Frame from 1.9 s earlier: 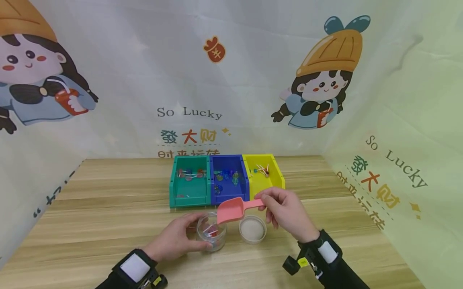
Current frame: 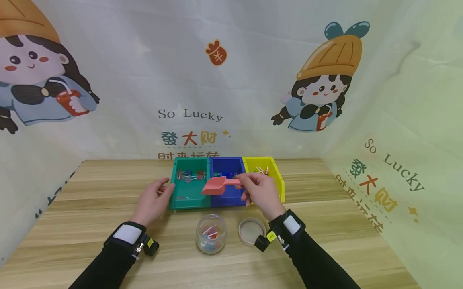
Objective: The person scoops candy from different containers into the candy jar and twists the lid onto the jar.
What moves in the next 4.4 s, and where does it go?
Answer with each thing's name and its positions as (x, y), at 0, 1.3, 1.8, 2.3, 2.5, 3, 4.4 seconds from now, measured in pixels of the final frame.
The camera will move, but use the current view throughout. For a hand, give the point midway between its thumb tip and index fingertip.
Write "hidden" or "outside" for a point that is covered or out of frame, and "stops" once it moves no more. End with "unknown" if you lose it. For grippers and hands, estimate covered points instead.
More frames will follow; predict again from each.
pink plastic scoop: (218, 185) (191, 178) (194, 176) (188, 172) (189, 174) (193, 174) (202, 171)
scoopful of red and purple lollipops: (188, 177) (184, 176) (183, 175) (184, 174) (185, 177) (189, 178) (198, 175)
right hand: (232, 175) (195, 180) (197, 171) (195, 169) (199, 166) (207, 168) (220, 166)

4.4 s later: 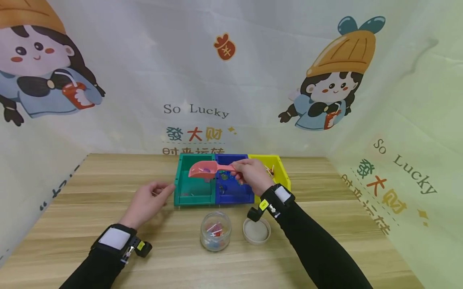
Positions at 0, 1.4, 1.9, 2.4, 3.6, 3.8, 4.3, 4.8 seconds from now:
pink plastic scoop: (208, 169) (241, 188) (245, 199) (241, 208) (243, 209) (243, 208) (244, 207) (246, 193)
scoopful of red and purple lollipops: (203, 172) (236, 190) (240, 203) (234, 212) (216, 229) stops
left hand: (172, 183) (209, 218) (212, 220) (212, 220) (213, 220) (213, 220) (211, 214) (195, 187)
right hand: (226, 164) (260, 179) (263, 189) (256, 193) (257, 193) (258, 193) (259, 191) (264, 183)

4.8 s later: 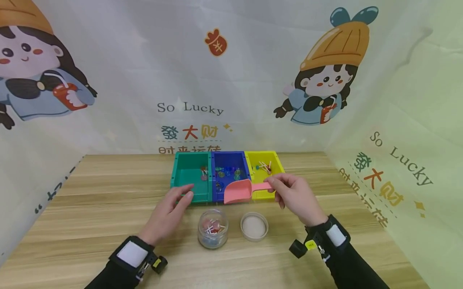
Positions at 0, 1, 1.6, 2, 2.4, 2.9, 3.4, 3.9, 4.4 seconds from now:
pink plastic scoop: (242, 190) (247, 176) (240, 180) (230, 184) (228, 178) (225, 172) (224, 170) (230, 170) (236, 167)
left hand: (191, 186) (173, 170) (175, 173) stops
right hand: (260, 180) (263, 167) (248, 170) (238, 177) (230, 178) (225, 173) (229, 170) (239, 169) (247, 171)

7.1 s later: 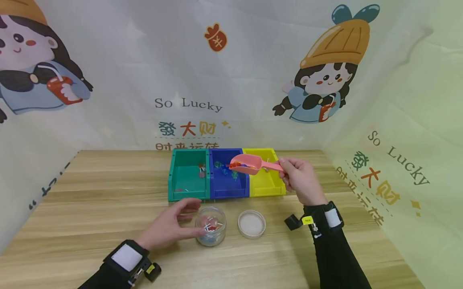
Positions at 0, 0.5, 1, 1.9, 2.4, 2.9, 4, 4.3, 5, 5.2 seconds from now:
pink plastic scoop: (250, 164) (245, 173) (235, 192) (236, 201) (237, 200) (237, 200) (246, 178) (254, 166) (271, 159) (274, 162)
scoopful of orange and blue candies: (239, 165) (234, 177) (226, 199) (218, 217) (209, 222) stops
left hand: (199, 210) (207, 218) (207, 217) (206, 218) (206, 217) (206, 217) (192, 183) (177, 169) (170, 169) (170, 171)
right hand: (269, 162) (264, 168) (254, 180) (252, 186) (254, 185) (254, 185) (266, 168) (274, 161) (286, 156) (286, 157)

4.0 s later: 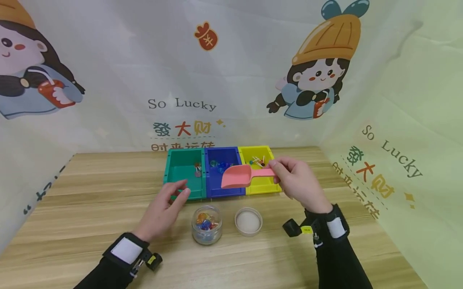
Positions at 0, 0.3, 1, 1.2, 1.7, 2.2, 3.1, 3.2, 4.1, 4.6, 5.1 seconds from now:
pink plastic scoop: (241, 176) (248, 164) (266, 157) (269, 159) (266, 174) (259, 177) (254, 167) (254, 166) (260, 164) (266, 160) (273, 152)
scoopful of blue and green lollipops: (255, 161) (255, 161) (255, 161) (255, 161) (255, 161) (255, 161) (251, 160) (251, 160) (252, 163) (257, 157) (267, 149)
left hand: (187, 183) (172, 170) (166, 170) (166, 172) (167, 173) (168, 172) (168, 173) (168, 172) (168, 172) (167, 172) (161, 171)
right hand: (260, 166) (268, 159) (281, 153) (280, 154) (270, 165) (263, 172) (253, 167) (254, 168) (268, 166) (275, 164) (283, 157)

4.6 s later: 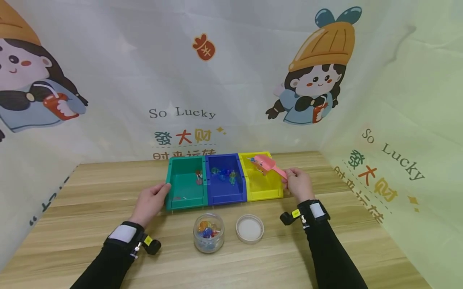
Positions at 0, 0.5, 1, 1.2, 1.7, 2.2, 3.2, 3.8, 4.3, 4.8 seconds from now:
pink plastic scoop: (267, 165) (274, 157) (273, 156) (273, 154) (267, 153) (260, 159) (240, 184) (235, 203) (235, 203) (238, 194)
scoopful of blue and green lollipops: (258, 163) (267, 155) (271, 156) (271, 154) (265, 153) (257, 160) (239, 187) (223, 210) (209, 227) (209, 227)
left hand: (169, 180) (163, 179) (158, 182) (161, 186) (178, 198) (198, 214) (205, 222) stops
right hand: (276, 169) (284, 162) (285, 160) (286, 158) (285, 154) (279, 157) (260, 173) (251, 185) (252, 185) (256, 180)

